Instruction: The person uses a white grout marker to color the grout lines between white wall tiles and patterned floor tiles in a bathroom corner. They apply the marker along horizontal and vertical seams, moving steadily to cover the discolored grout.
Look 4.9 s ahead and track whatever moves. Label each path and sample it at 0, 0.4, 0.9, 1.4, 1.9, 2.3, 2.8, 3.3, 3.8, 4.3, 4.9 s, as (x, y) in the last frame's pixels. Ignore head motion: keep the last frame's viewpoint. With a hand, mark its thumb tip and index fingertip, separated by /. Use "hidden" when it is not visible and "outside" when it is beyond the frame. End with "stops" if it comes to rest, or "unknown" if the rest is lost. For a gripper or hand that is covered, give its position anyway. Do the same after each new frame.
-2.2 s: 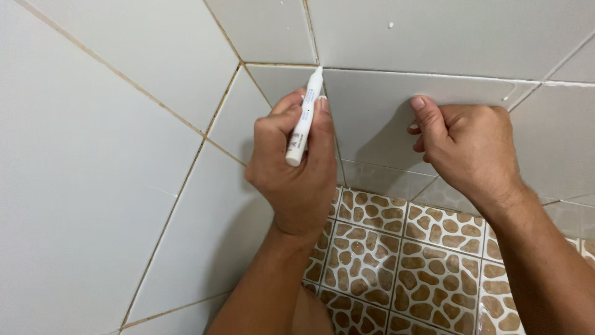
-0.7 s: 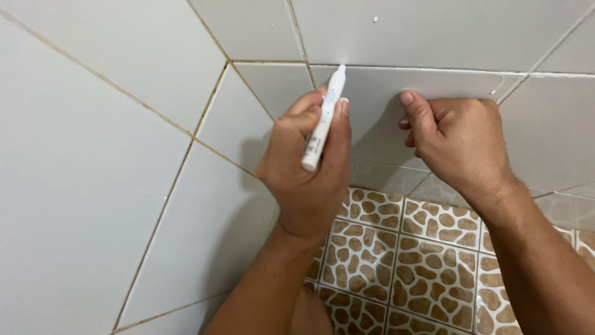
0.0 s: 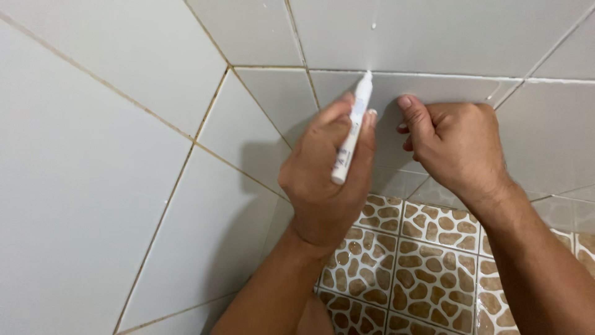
white grout marker: (354, 127) (356, 128) (352, 127) (343, 125) (337, 122) (317, 122) (353, 127) (458, 102) (335, 121) (292, 113) (295, 110)
left hand: (372, 121)/(353, 125) (374, 118)/(355, 123) (368, 123)/(351, 126) (362, 115)/(342, 125) (354, 114)/(335, 124) (335, 110)/(317, 125) (369, 119)/(355, 120) (474, 149)/(444, 161) (354, 115)/(333, 114) (313, 109)/(283, 113) (317, 103)/(293, 110)
right hand: (400, 101)/(404, 131) (398, 101)/(402, 129) (402, 100)/(404, 131) (402, 100)/(403, 129) (401, 107)/(402, 134) (403, 103)/(404, 134) (399, 107)/(403, 137) (417, 128)/(408, 135) (395, 116)/(401, 137) (405, 103)/(406, 132) (402, 104)/(405, 135)

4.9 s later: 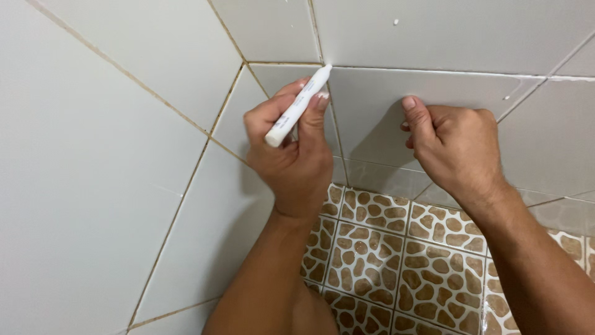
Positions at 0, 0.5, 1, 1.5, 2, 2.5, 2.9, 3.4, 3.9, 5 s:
white grout marker: (298, 105) (282, 104) (278, 102) (290, 102) (290, 100) (285, 76) (283, 89) (285, 89) (286, 88) (294, 90)
left hand: (320, 98)/(297, 104) (302, 86)/(280, 89) (290, 90)/(280, 83) (314, 96)/(300, 91) (315, 89)/(301, 87) (313, 72)/(301, 75) (311, 79)/(292, 80) (311, 80)/(296, 86) (312, 80)/(296, 79) (322, 81)/(311, 86)
right hand: (405, 101)/(408, 132) (405, 103)/(408, 133) (405, 103)/(407, 136) (405, 102)/(407, 135) (405, 102)/(408, 134) (403, 103)/(410, 139) (404, 105)/(412, 142) (405, 103)/(412, 139) (403, 104)/(414, 143) (401, 105)/(410, 144)

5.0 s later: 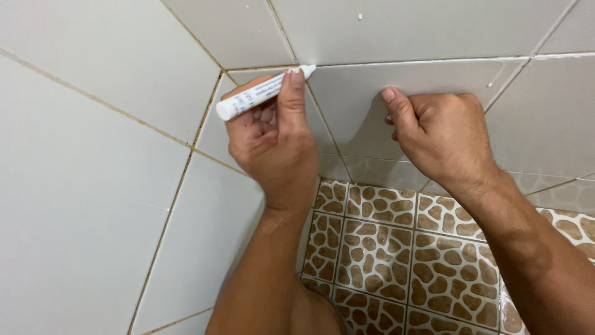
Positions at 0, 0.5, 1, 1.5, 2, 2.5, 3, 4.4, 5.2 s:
white grout marker: (265, 91) (276, 96) (289, 96) (303, 97) (314, 97) (331, 101) (311, 101) (261, 94) (256, 96)
left hand: (292, 80)/(283, 86) (303, 81)/(295, 88) (316, 84)/(305, 87) (335, 86)/(320, 85) (343, 87)/(326, 83) (360, 90)/(341, 86) (339, 91)/(324, 87) (285, 78)/(275, 83) (281, 81)/(271, 83)
right hand: (386, 97)/(400, 136) (384, 97)/(397, 133) (381, 97)/(397, 136) (380, 97)/(394, 133) (381, 97)/(391, 130) (379, 95)/(388, 125) (380, 98)/(389, 130) (381, 102)/(388, 128) (378, 104)/(391, 135)

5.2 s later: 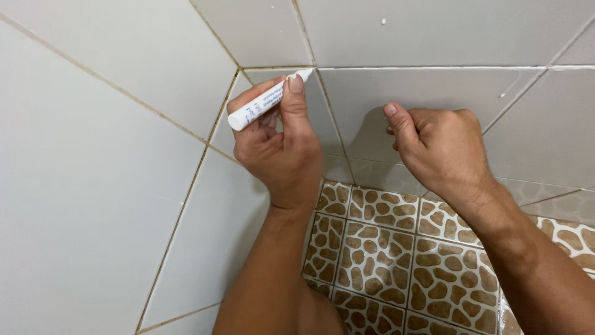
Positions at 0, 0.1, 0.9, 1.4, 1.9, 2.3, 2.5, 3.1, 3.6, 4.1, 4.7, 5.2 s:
white grout marker: (269, 99) (275, 97) (280, 94) (286, 79) (276, 37) (279, 40) (271, 44) (273, 105) (269, 104) (268, 103) (274, 101) (274, 105)
left hand: (294, 85)/(284, 87) (297, 83)/(287, 88) (307, 79)/(294, 81) (311, 64)/(301, 70) (308, 27)/(295, 40) (308, 28)/(296, 39) (301, 35)/(290, 46) (294, 93)/(284, 92) (290, 93)/(282, 94) (292, 94)/(285, 94) stops
right hand: (386, 110)/(396, 141) (383, 109)/(390, 134) (374, 112)/(386, 145) (377, 119)/(388, 145) (389, 122)/(401, 148) (392, 120)/(402, 151) (393, 124)/(404, 159) (374, 105)/(397, 145) (373, 106)/(401, 150) (373, 104)/(397, 146) (374, 104)/(393, 143) (375, 102)/(394, 140)

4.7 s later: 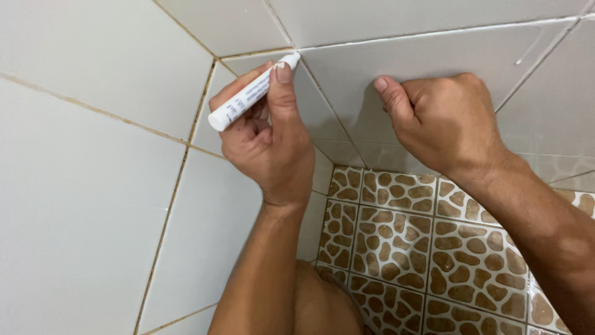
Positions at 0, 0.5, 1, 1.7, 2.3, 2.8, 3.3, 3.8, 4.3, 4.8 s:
white grout marker: (254, 91) (255, 95) (261, 97) (272, 99) (283, 106) (280, 104) (253, 93) (260, 83) (264, 84) (266, 83)
left hand: (279, 81)/(269, 82) (280, 82)/(270, 83) (288, 84)/(278, 85) (299, 86)/(287, 89) (304, 94)/(296, 93) (303, 92)/(293, 89) (277, 79)/(264, 77) (287, 67)/(273, 66) (289, 73)/(275, 68) (291, 70)/(278, 66)
right hand: (377, 85)/(403, 128) (378, 82)/(403, 124) (377, 84)/(402, 124) (366, 88)/(401, 135) (364, 86)/(399, 134) (365, 89)/(398, 134) (366, 92)/(402, 137) stops

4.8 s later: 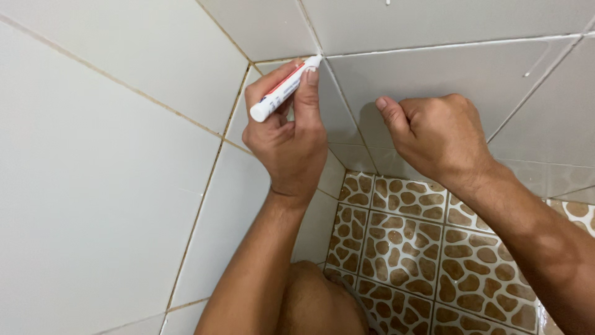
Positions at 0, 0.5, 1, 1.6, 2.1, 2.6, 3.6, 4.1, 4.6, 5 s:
white grout marker: (285, 88) (281, 85) (281, 85) (279, 84) (270, 83) (264, 84) (278, 93) (281, 84) (267, 98) (281, 106)
left hand: (309, 77)/(297, 73) (306, 74)/(296, 74) (305, 74)/(295, 75) (304, 71)/(294, 73) (294, 71)/(284, 68) (286, 71)/(278, 70) (300, 85)/(286, 75) (303, 72)/(294, 71) (288, 86)/(276, 83) (298, 93)/(282, 89)
right hand: (378, 102)/(407, 145) (382, 102)/(410, 145) (379, 102)/(408, 144) (381, 104)/(411, 148) (382, 104)/(411, 147) (383, 104)/(414, 151) (380, 105)/(409, 148) (382, 104)/(411, 149) (383, 97)/(407, 137) (381, 97)/(401, 131)

